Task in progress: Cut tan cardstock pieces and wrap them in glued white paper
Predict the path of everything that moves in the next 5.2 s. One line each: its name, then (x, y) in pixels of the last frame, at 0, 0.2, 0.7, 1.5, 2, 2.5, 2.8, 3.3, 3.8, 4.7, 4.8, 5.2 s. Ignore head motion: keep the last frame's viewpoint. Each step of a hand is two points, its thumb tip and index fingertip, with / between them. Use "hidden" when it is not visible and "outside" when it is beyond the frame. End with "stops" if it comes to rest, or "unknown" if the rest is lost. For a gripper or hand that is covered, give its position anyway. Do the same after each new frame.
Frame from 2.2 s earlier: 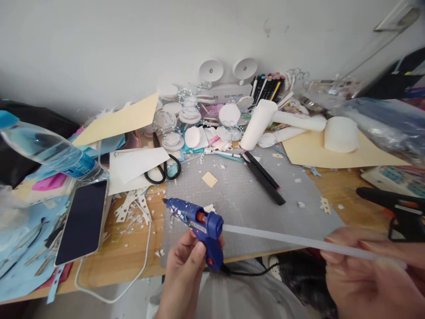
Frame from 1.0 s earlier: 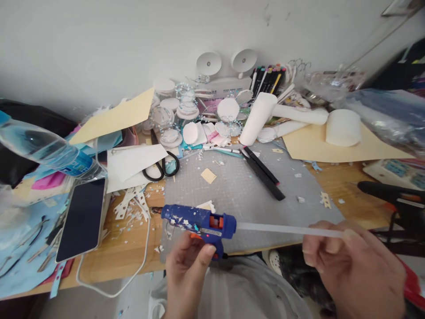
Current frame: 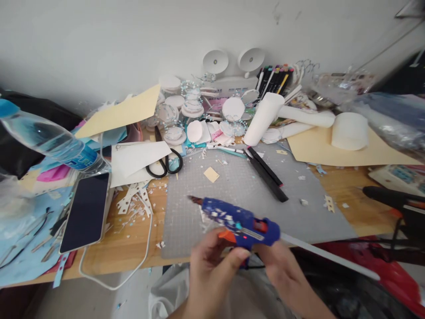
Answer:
blue hot glue gun: (242, 226) (271, 220) (255, 214) (252, 209) (252, 210) (253, 212) (256, 214) (253, 214) (258, 219) (265, 224) (264, 225) (262, 226)
long translucent glue stick: (329, 256) (363, 251) (311, 218) (288, 203) (288, 205) (290, 207) (294, 209) (289, 209) (297, 215) (305, 224) (304, 224) (301, 225)
left hand: (246, 246)/(244, 237) (248, 248)/(250, 238) (207, 223)/(207, 201) (204, 218)/(206, 202) stops
right hand: (261, 256)/(247, 241) (269, 234)/(255, 233) (243, 222)/(244, 225) (242, 215)/(245, 218) (243, 216)/(246, 221) (244, 217)/(254, 231) (246, 222)/(256, 234) (247, 220)/(248, 220) (252, 227)/(251, 223) (255, 233)/(255, 228) stops

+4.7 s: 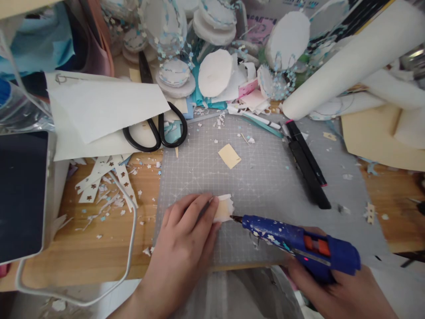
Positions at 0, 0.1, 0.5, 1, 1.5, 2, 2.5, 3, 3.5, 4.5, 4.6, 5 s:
blue hot glue gun: (302, 243) (301, 244) (299, 246) (305, 244) (297, 246) (295, 238) (288, 223) (293, 231) (329, 233) (402, 195) (375, 185) (376, 191)
long translucent glue stick: (397, 275) (396, 275) (394, 277) (399, 278) (392, 278) (390, 268) (385, 250) (387, 258) (384, 256) (413, 222) (409, 203) (399, 207)
tan card wrapped in white paper: (223, 208) (223, 208) (223, 208) (223, 208) (223, 208) (223, 208) (223, 208) (223, 208) (250, 191) (268, 224) stops
left hand: (213, 222)/(220, 201) (213, 223)/(220, 202) (214, 222)/(220, 200) (214, 222)/(220, 201) (213, 222)/(220, 201) (213, 222)/(220, 201) (212, 223)/(220, 203) (211, 223)/(219, 202) (213, 224)/(216, 200) (268, 266)/(252, 232) (269, 270)/(257, 237) (248, 268)/(250, 245)
right hand: (286, 252)/(283, 241) (287, 255)/(281, 244) (291, 255)/(282, 242) (289, 252)/(284, 238) (286, 256)/(282, 245) (282, 247)/(281, 242) (279, 231)/(275, 218) (285, 237)/(279, 229) (312, 242)/(308, 227) (382, 205)/(375, 194) (363, 193)/(359, 185) (393, 246)/(399, 233)

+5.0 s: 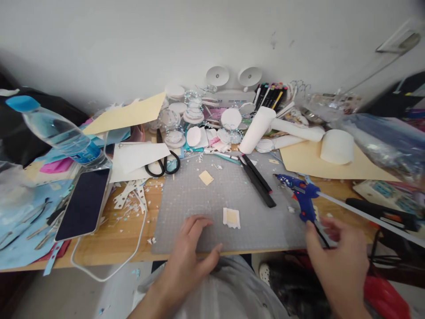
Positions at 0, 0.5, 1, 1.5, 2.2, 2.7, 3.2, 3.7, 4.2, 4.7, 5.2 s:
tan card wrapped in white paper: (231, 217) (231, 217) (230, 219) (219, 211) (199, 179) (199, 185) (200, 185) (200, 188) (202, 190) (201, 191) (193, 188)
left hand: (215, 244)/(214, 225) (196, 252)/(201, 237) (196, 255)/(201, 240) (193, 245)/(199, 231) (196, 185)/(193, 191) (194, 185)/(193, 187) (194, 189)/(194, 180) (194, 191)/(195, 181) (195, 193)/(195, 183) (192, 194)/(196, 175) (195, 188)/(196, 179)
right hand: (308, 223)/(317, 217) (234, 213)/(230, 211) (231, 215)/(229, 211) (220, 206)/(219, 201) (201, 183)/(206, 179) (202, 186)/(206, 188) (203, 185)/(210, 190) (203, 190)/(209, 192) (204, 190)/(206, 191) (204, 185)/(209, 189) (206, 188)/(198, 181)

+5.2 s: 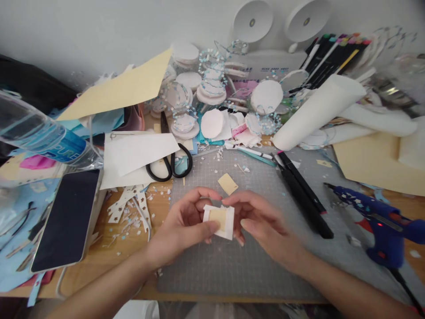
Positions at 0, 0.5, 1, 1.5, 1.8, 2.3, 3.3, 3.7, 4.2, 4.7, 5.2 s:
tan card wrapped in white paper: (218, 221) (219, 225) (222, 234) (222, 228) (222, 217) (219, 218) (227, 244) (225, 234) (225, 222) (226, 225) (221, 236)
left hand: (222, 223)/(220, 200) (220, 227)/(223, 202) (227, 238)/(229, 211) (224, 224)/(220, 207) (224, 219)/(218, 218) (225, 221)/(223, 232) (228, 244)/(220, 262) (224, 234)/(229, 242) (217, 230)/(234, 219) (221, 233)/(237, 224) (222, 226)/(226, 236)
right hand: (240, 221)/(226, 207) (238, 226)/(225, 219) (239, 204)/(236, 216) (226, 235)/(233, 245) (228, 224)/(237, 237) (225, 231)/(236, 248) (231, 236)/(253, 253) (234, 237)/(244, 252) (234, 232)/(234, 225) (239, 227)/(238, 229) (233, 228)/(241, 232)

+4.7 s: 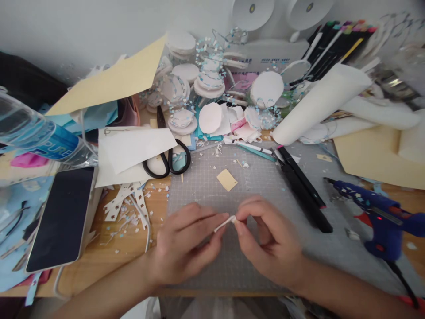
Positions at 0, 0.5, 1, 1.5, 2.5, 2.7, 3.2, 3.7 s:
tan card wrapped in white paper: (225, 222) (220, 233) (221, 226) (226, 225) (226, 227) (224, 225) (214, 215) (212, 218)
left hand: (220, 230)/(236, 221) (221, 223)/(225, 233) (218, 229)/(233, 227) (217, 239)/(229, 228) (223, 233)/(240, 229) (223, 227)/(234, 229) (220, 208)/(221, 214) (218, 208)/(219, 217)
right hand: (238, 224)/(238, 226) (232, 224)/(240, 229) (236, 225)/(240, 231) (235, 227)/(232, 233) (237, 225)/(240, 228) (234, 222)/(239, 227) (229, 192)/(228, 182) (235, 192)/(232, 184)

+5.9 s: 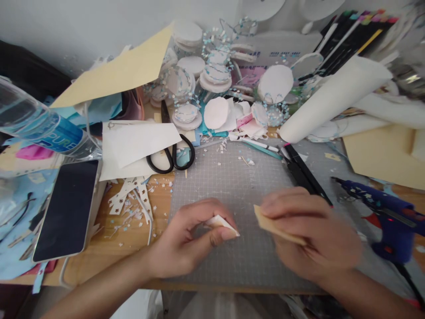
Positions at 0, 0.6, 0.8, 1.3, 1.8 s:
tan card wrapped in white paper: (222, 225) (220, 220) (221, 221) (222, 222) (220, 216)
small tan cardstock piece: hidden (257, 224) (255, 223) (253, 225) (272, 219)
left hand: (234, 232)/(237, 236) (232, 226)/(232, 229) (231, 227)/(234, 229) (232, 228)/(234, 231) (232, 220)/(233, 226)

